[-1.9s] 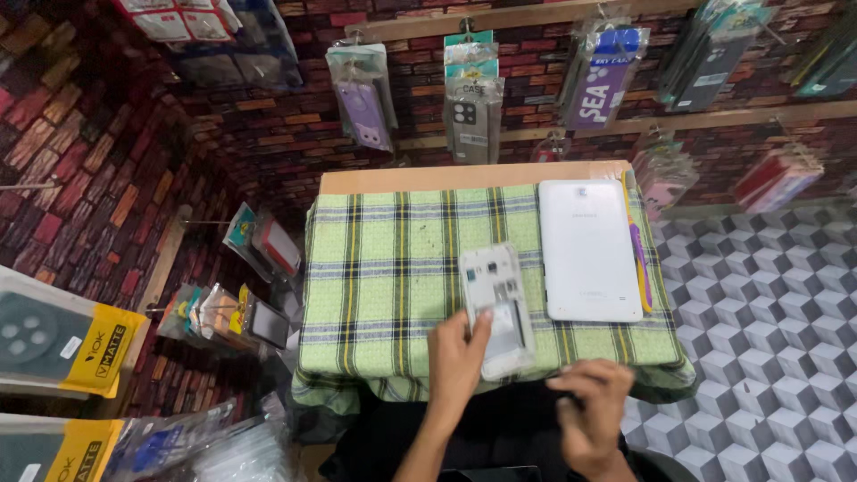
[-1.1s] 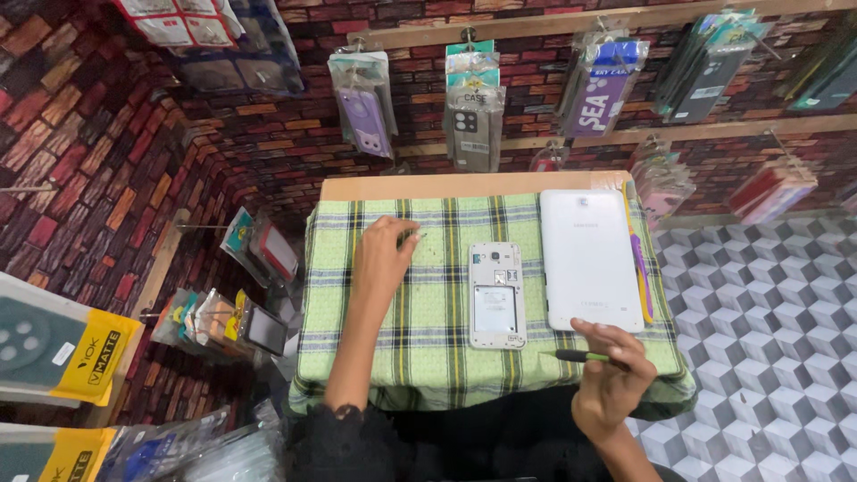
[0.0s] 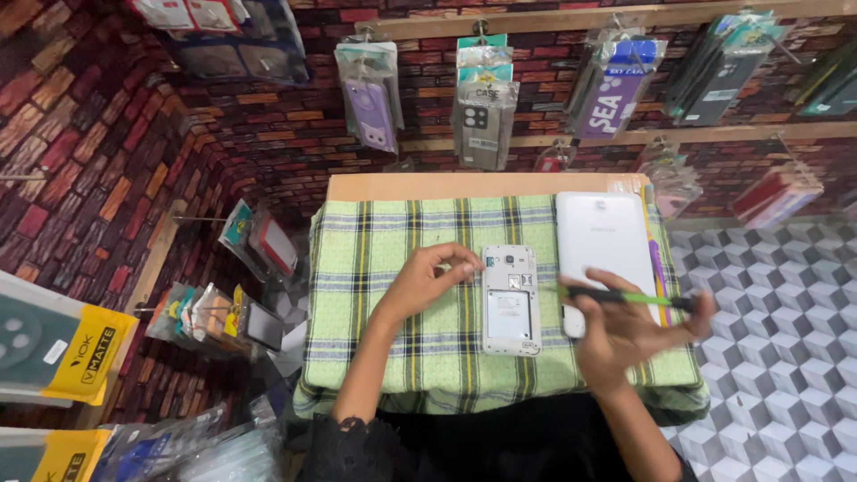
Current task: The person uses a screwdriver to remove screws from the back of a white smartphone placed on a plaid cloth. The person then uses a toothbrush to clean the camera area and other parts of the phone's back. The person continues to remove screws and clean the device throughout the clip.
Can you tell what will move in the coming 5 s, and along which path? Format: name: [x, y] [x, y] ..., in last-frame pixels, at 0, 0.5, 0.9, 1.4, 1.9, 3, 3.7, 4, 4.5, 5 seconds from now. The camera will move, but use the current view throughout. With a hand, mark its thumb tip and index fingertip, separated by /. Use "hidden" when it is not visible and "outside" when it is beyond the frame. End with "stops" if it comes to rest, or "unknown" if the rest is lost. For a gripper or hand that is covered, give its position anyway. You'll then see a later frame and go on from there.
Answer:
black and green screwdriver: [627, 297] [549, 283] [546, 288] [551, 287] [552, 286] [533, 279] [525, 275] [525, 271] [526, 270] [518, 268]
left hand: [474, 266]/[479, 265] [478, 280]/[481, 280] [478, 280]/[482, 280] [479, 283]/[483, 282] [480, 283]/[484, 280] [419, 236]/[422, 234] [427, 241]/[429, 241] [431, 244]/[431, 244] [447, 261]/[439, 256] [443, 255]/[438, 252]
right hand: [582, 295]/[688, 291] [519, 282]/[587, 275] [518, 287]/[579, 281] [519, 288]/[585, 277] [521, 286]/[588, 278] [517, 284]/[552, 260] [515, 283]/[546, 252] [523, 283]/[545, 259] [509, 282]/[544, 251] [506, 276]/[531, 247]

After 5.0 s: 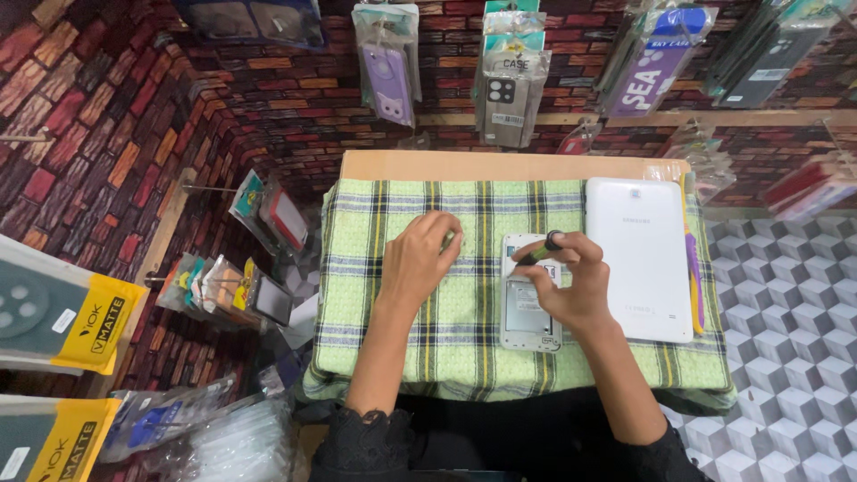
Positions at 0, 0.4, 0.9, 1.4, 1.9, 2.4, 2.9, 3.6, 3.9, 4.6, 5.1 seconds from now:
black and green screwdriver: [537, 253] [522, 252] [529, 249] [519, 261] [564, 264] [563, 267] [566, 269] [570, 271] [570, 273] [569, 275] [582, 253]
left hand: [458, 235]/[453, 232] [465, 237]/[462, 232] [469, 242]/[464, 237] [466, 231]/[459, 218] [487, 257]/[484, 227] [488, 252]/[483, 221] [488, 254]/[483, 223] [490, 253]/[486, 222] [491, 254]/[488, 223] [493, 253]/[490, 225] [467, 225]/[471, 208]
right hand: [524, 261]/[553, 232] [519, 267]/[526, 225] [517, 273]/[542, 227] [513, 273]/[528, 255] [533, 261]/[603, 265] [530, 262]/[595, 271] [532, 266]/[600, 276] [534, 268]/[604, 279] [534, 267]/[603, 281] [534, 272]/[605, 284] [552, 253]/[622, 247]

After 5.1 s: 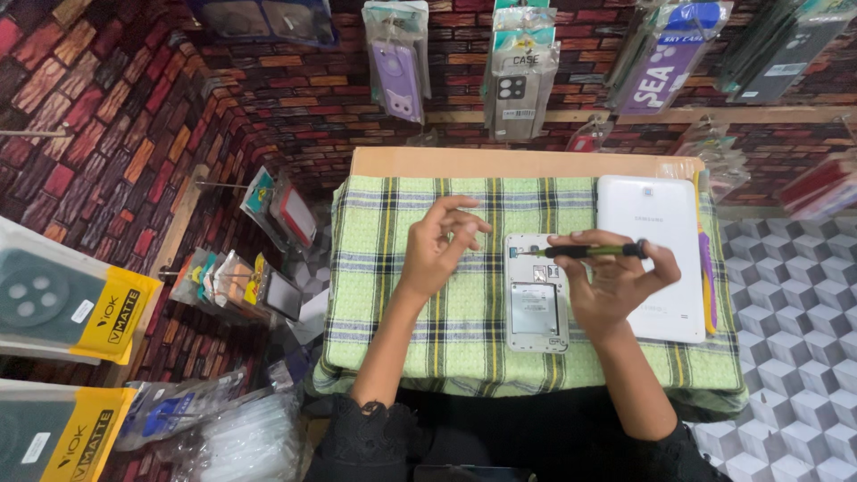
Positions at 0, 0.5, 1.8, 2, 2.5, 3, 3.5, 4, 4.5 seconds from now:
black and green screwdriver: [591, 250] [581, 236] [567, 232] [574, 235] [570, 232] stops
left hand: [476, 222]/[479, 205] [458, 214]/[463, 208] [460, 227]/[461, 220] [463, 230]/[462, 222] [463, 225]/[460, 224] [461, 220]/[456, 218] [474, 231]/[465, 228] [481, 235]/[471, 218] [481, 239]/[479, 211]
right hand: [560, 251]/[632, 244] [561, 240]/[609, 214] [561, 243]/[595, 215] [555, 240]/[605, 208] [559, 242]/[598, 208] [550, 242]/[596, 209] [543, 243]/[597, 215] [561, 253]/[586, 213] [544, 247]/[594, 211]

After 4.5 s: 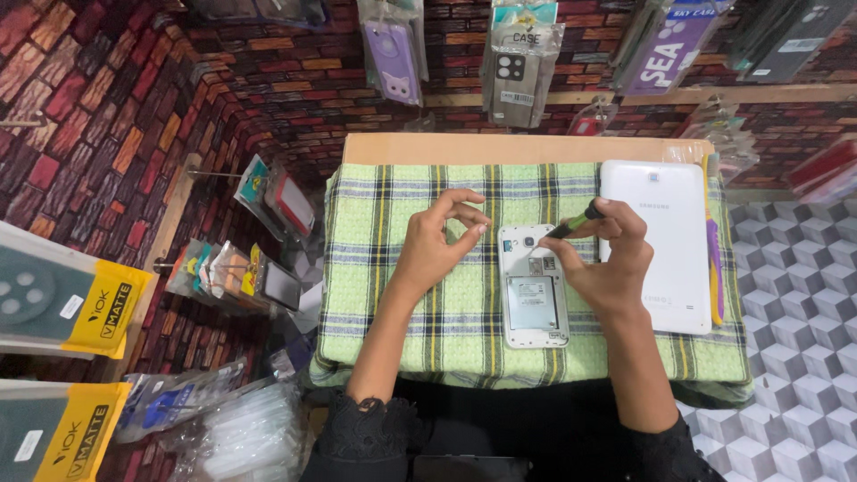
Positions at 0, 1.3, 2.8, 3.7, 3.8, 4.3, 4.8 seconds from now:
black and green screwdriver: [569, 225] [576, 225] [569, 250] [605, 225] [611, 215] [599, 212] [613, 209]
left hand: [481, 227]/[479, 198] [487, 231]/[493, 223] [510, 263]/[503, 255] [493, 224]/[482, 225] [480, 215]/[473, 218] [478, 214]/[471, 215] [507, 248]/[504, 229]
right hand: [546, 234]/[597, 197] [550, 231]/[608, 208] [537, 255]/[608, 243] [583, 222]/[637, 221] [593, 216]/[646, 209] [586, 212]/[634, 199] [600, 208]/[668, 190]

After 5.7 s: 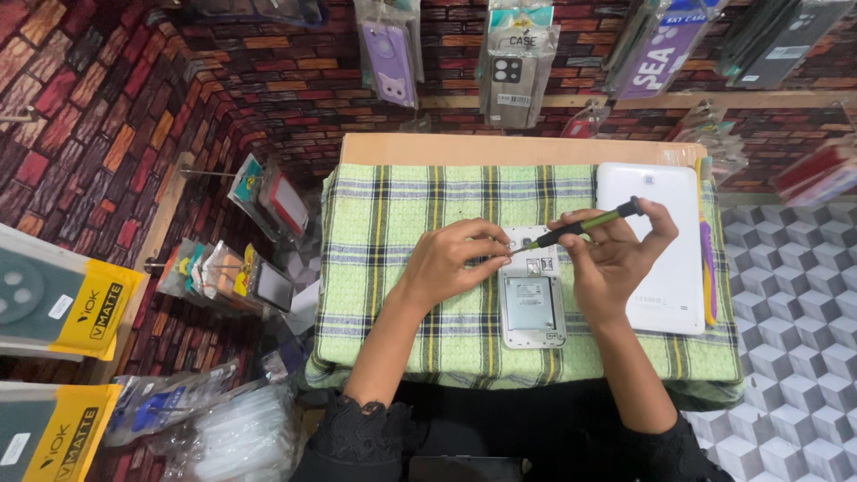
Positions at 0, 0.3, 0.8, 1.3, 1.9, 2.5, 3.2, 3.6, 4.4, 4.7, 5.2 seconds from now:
black and green screwdriver: [578, 226] [575, 237] [600, 213] [589, 213] [584, 208] [588, 209] [583, 207] [563, 209] [572, 213] [573, 209] [567, 218]
left hand: [506, 262]/[504, 258] [508, 262]/[507, 252] [466, 214]/[467, 212] [467, 214]/[467, 213] [458, 227]/[468, 221] [464, 226]/[462, 227] [456, 218]/[457, 216] [462, 217]/[460, 214] stops
right hand: [563, 232]/[630, 204] [560, 241]/[624, 222] [589, 215]/[638, 199] [581, 213]/[622, 194] [579, 214]/[615, 191] [579, 217]/[620, 194] [578, 214]/[615, 193] [557, 216]/[595, 186] [556, 217]/[601, 197] [559, 217]/[604, 195] [545, 218]/[597, 196]

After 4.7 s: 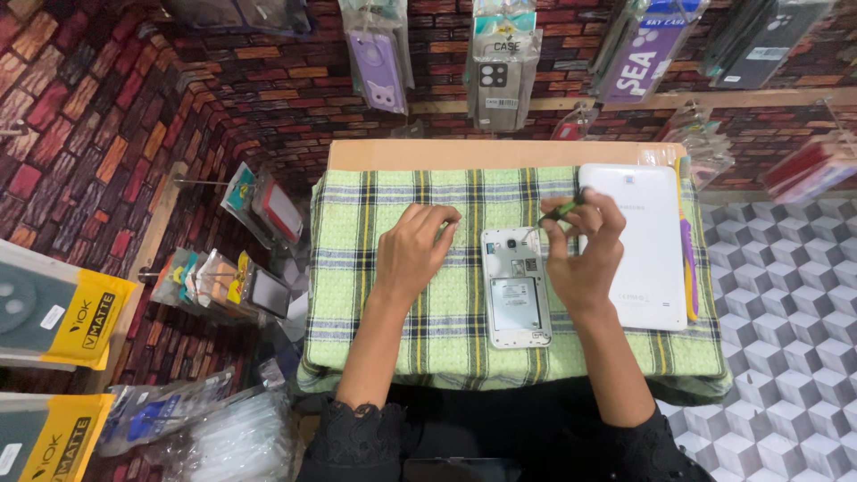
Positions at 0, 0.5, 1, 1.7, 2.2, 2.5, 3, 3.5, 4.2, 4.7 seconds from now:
black and green screwdriver: [561, 210] [555, 219] [567, 214] [553, 239] [555, 241] [549, 245] [551, 244] [566, 238] [607, 210] [580, 216]
left hand: [454, 224]/[453, 221] [455, 225]/[454, 220] [458, 227]/[456, 223] [488, 258]/[489, 231] [487, 256]/[490, 228] [487, 255]/[489, 226] [487, 257]/[491, 227] [485, 248]/[477, 226] [498, 260]/[487, 246] [501, 263]/[500, 244]
right hand: [548, 218]/[590, 195] [534, 219]/[582, 196] [541, 221]/[599, 201] [520, 246]/[591, 227] [519, 248]/[592, 232] [516, 251]/[587, 236] [519, 250]/[589, 234] [536, 244]/[612, 223] [602, 212]/[671, 180] [565, 222]/[639, 183]

